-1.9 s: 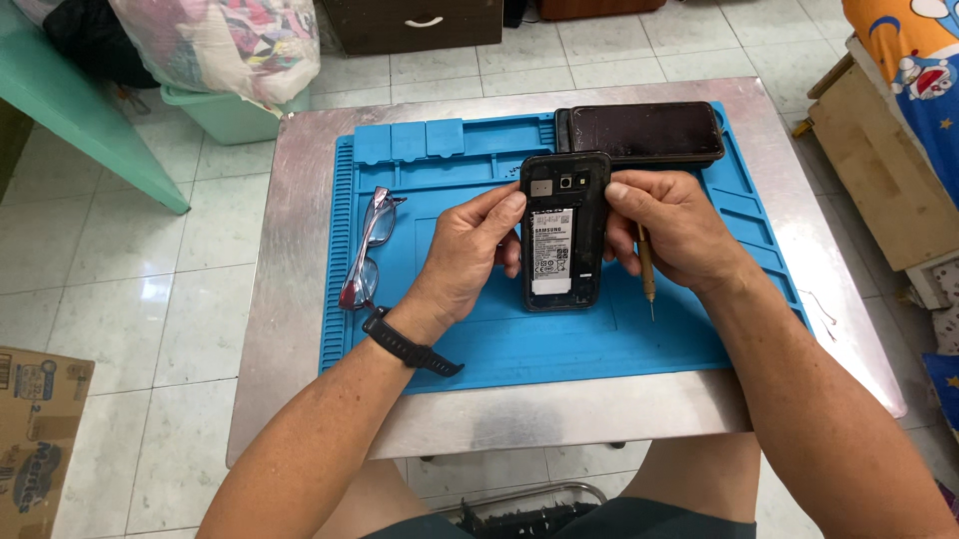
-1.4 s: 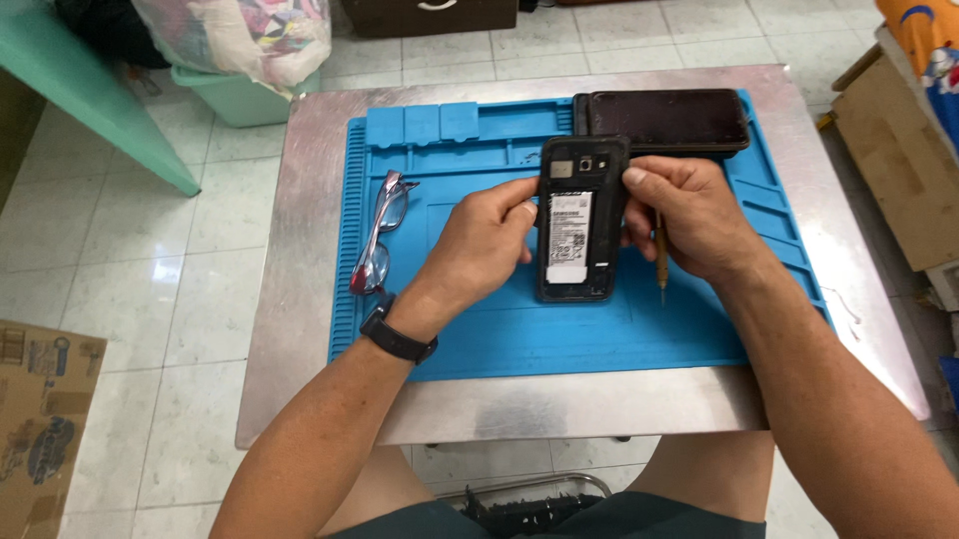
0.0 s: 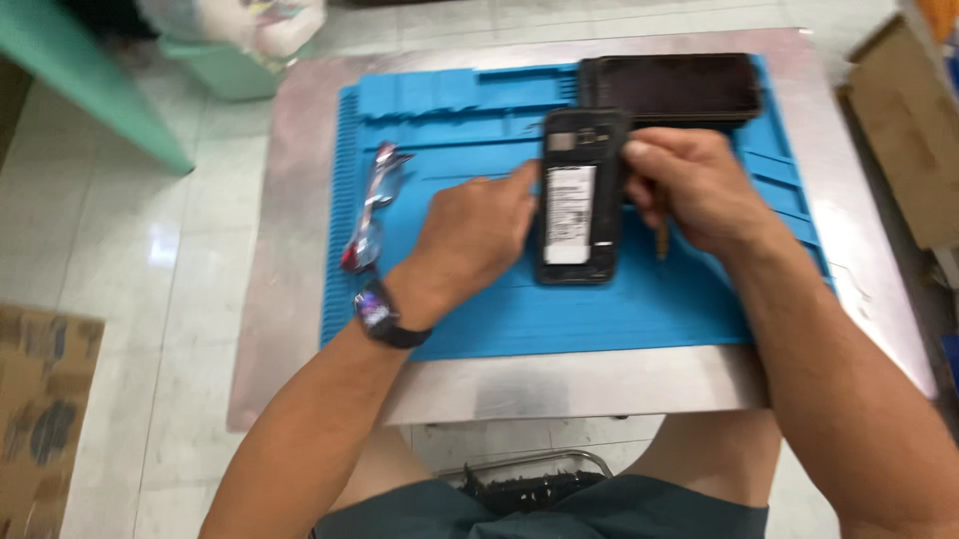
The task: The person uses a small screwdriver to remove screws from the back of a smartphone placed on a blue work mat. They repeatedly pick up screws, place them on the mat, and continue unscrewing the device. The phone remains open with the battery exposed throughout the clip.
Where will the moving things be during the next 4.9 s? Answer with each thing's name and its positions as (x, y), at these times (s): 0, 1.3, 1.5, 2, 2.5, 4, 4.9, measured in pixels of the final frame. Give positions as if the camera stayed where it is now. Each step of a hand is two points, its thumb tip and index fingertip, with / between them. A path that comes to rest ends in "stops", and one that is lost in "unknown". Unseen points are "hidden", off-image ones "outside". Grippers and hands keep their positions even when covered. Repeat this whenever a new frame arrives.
black smartphone with exposed battery: (580, 196) (573, 201) (573, 202) (581, 195) (582, 194) (573, 222) (575, 226)
small gold screwdriver: (661, 228) (665, 232) (663, 230) (666, 227) (667, 228) (713, 260) (704, 141)
left hand: (529, 198)/(538, 170) (533, 180)/(550, 152) (534, 178)/(552, 150) (541, 175)/(555, 143) (540, 173)/(554, 142) (548, 218)/(528, 200) (552, 188)/(556, 144)
right hand: (636, 149)/(624, 151) (625, 153)/(602, 153) (625, 155)/(603, 156) (633, 144)/(606, 143) (634, 144)/(609, 134) (624, 199)/(608, 197) (707, 143)/(688, 70)

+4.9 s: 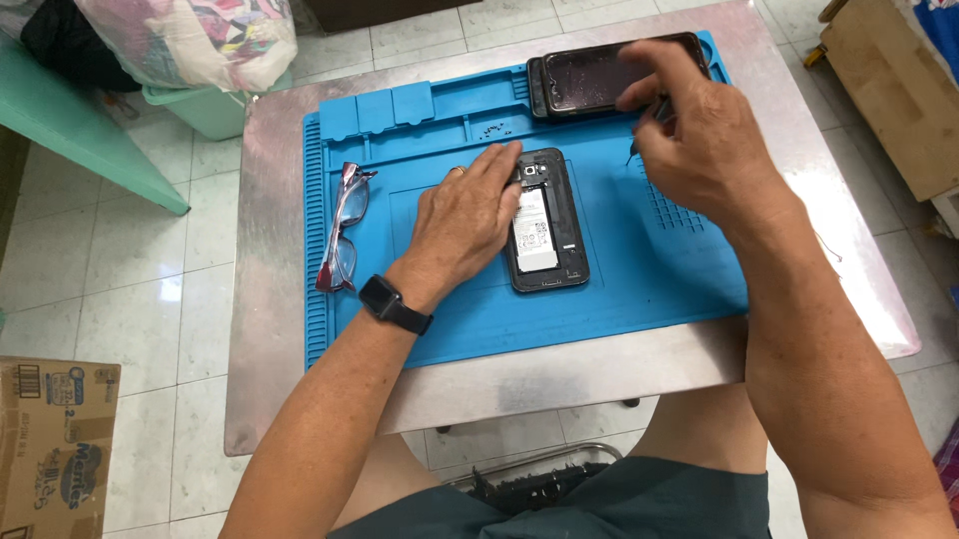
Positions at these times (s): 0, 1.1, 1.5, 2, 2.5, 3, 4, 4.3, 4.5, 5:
small gold screwdriver: (653, 123) (605, 153) (600, 156) (614, 153) (640, 134) (651, 129) (571, 79) (555, 92) stops
left hand: (515, 186)/(516, 142) (505, 198)/(510, 174) (513, 203)/(509, 169) (509, 205)/(503, 167) (509, 207)/(503, 171) (511, 207)/(505, 169) (505, 190)/(504, 171) stops
right hand: (657, 124)/(627, 56) (600, 131)/(600, 107) (594, 134)/(603, 87) (604, 135)/(599, 78) (636, 100)/(645, 113) (642, 122)/(644, 50) (557, 69)/(574, 29) (544, 82)/(558, 42) stops

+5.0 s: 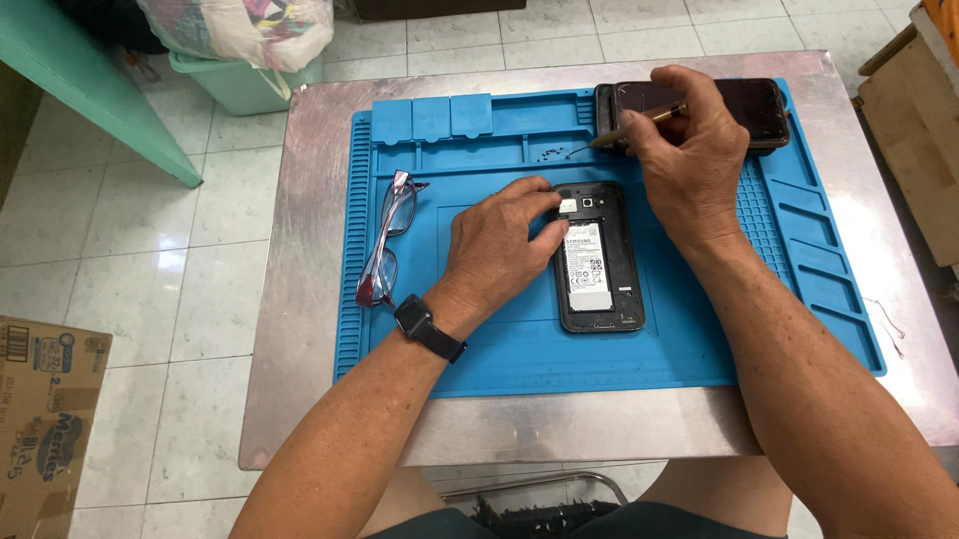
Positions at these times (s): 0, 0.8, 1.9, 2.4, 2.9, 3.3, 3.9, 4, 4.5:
small gold screwdriver: (632, 129) (653, 118) (663, 113) (654, 118) (728, 79) (791, 62) (673, 119) (652, 123) (616, 130)
left hand: (562, 221)/(561, 200) (546, 199)/(537, 175) (559, 144)/(563, 142) (545, 140)/(551, 134) (569, 106)/(590, 107) (576, 121)/(588, 117) (478, 138)/(487, 124) (478, 162)/(481, 141) (493, 174)/(492, 186)
right hand: (625, 111)/(650, 75) (650, 98)/(676, 67) (660, 95)/(685, 67) (652, 97)/(678, 64) (745, 53)/(766, 36) (820, 40)/(829, 48) (637, 113)/(666, 55) (624, 113)/(647, 70) (614, 115)/(628, 92)

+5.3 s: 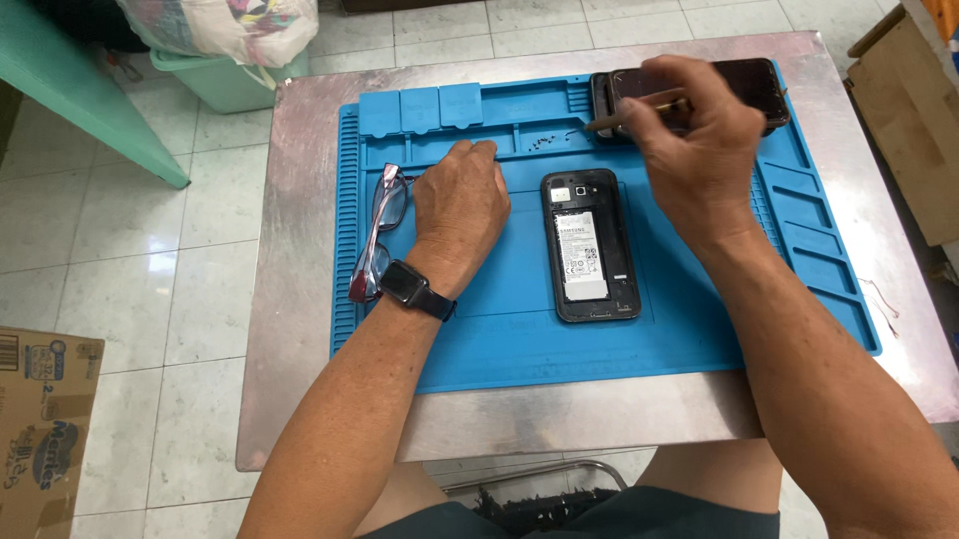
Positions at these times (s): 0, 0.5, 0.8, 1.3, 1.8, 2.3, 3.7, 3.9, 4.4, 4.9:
small gold screwdriver: (631, 115) (697, 127) (659, 139) (606, 137) (601, 142) (601, 141) (594, 142) (593, 136) (588, 143) (592, 145)
left hand: (488, 166)/(489, 175) (522, 172)/(518, 163) (552, 182)/(542, 165) (556, 203)/(549, 173) (559, 203)/(548, 172) (559, 204)/(547, 172) (559, 202)/(546, 178) (559, 202)/(546, 178) (560, 202)/(547, 174) (558, 204)/(544, 170)
right hand: (623, 97)/(641, 71) (699, 108)/(740, 30) (646, 118)/(683, 57) (597, 115)/(603, 50) (590, 119)/(596, 55) (587, 120)/(597, 53) (579, 129)/(585, 90) (582, 137)/(569, 89) (589, 127)/(562, 72) (588, 129)/(573, 68)

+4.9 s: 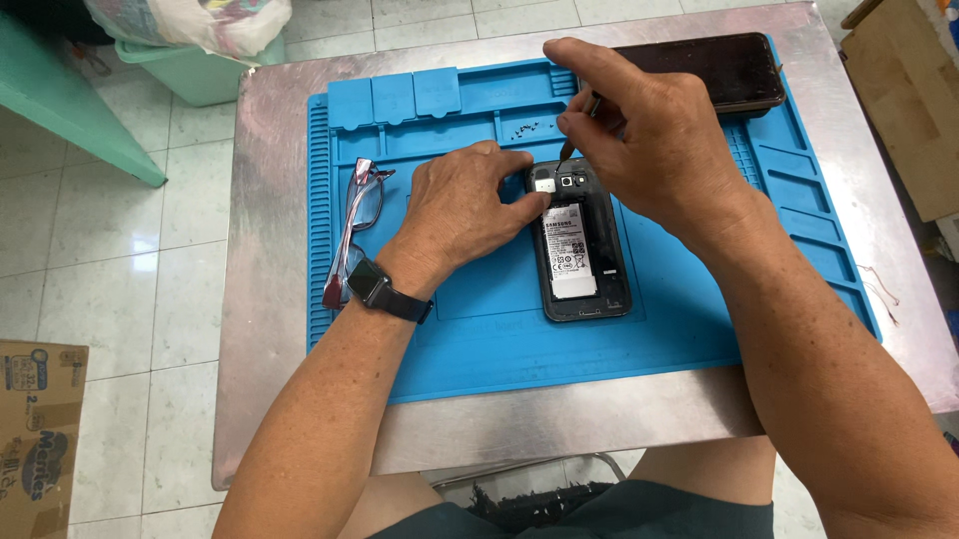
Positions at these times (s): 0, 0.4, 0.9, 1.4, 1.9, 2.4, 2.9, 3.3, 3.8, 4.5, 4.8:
small gold screwdriver: (577, 132) (706, 22) (619, 74) (588, 97) (587, 98) (613, 110) (600, 129) (598, 129) (598, 131) (598, 125) (591, 128)
left hand: (544, 195)/(528, 158) (543, 195)/(530, 171) (546, 194)/(532, 164) (546, 194)/(531, 158) (548, 198)/(531, 163) (527, 210)/(489, 208) (527, 208)/(487, 207) (530, 206)/(492, 208) (528, 207)/(490, 209) (528, 200)/(495, 208) (529, 202)/(501, 208)
right hand: (572, 114)/(553, 48) outside/(725, 9) (607, 58)/(617, 11) (574, 90)/(566, 50) (577, 88)/(568, 50) (616, 83)/(636, 51) (599, 103)/(612, 76) (597, 105)/(608, 78) (599, 106)/(610, 80) (604, 103)/(604, 66) (596, 106)/(587, 56)

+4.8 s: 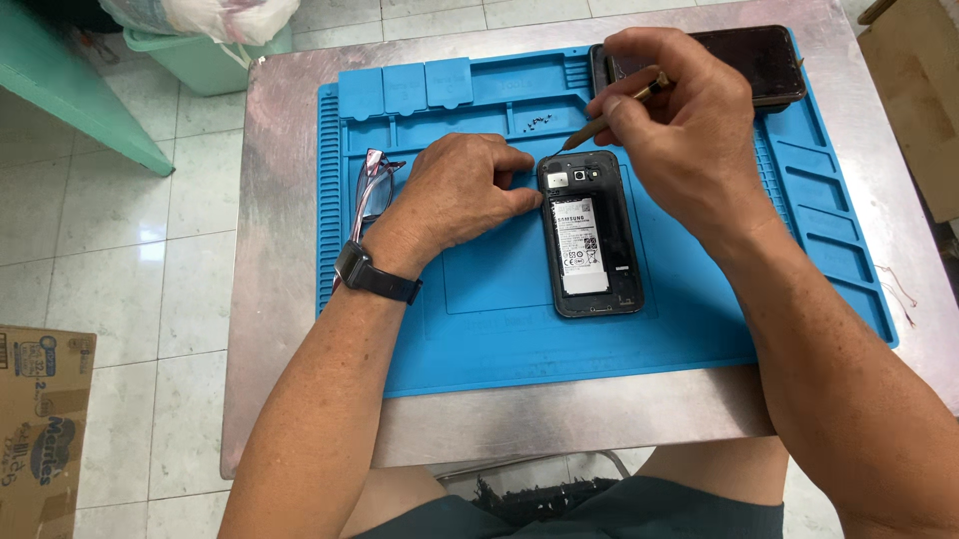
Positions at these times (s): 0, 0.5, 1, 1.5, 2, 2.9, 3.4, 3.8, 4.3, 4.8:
small gold screwdriver: (605, 121) (583, 138) (578, 140) (574, 143) (572, 147) (572, 148) (569, 148) (569, 150) (571, 147) (614, 120)
left hand: (539, 196)/(510, 202) (534, 195)/(507, 205) (534, 196)/(499, 203) (536, 196)/(498, 203) (534, 196)/(499, 204) (531, 196)/(498, 200) (533, 193)/(497, 202) (531, 194)/(496, 201) (529, 166)/(538, 153) (548, 197)/(539, 156)
right hand: (611, 98)/(603, 47) (583, 124)/(564, 71) (578, 126)/(559, 74) (575, 136)/(556, 76) (575, 138)/(552, 79) (578, 141)/(551, 88) (574, 140)/(545, 94) (571, 143)/(538, 103) (573, 137)/(545, 101) (627, 106)/(613, 65)

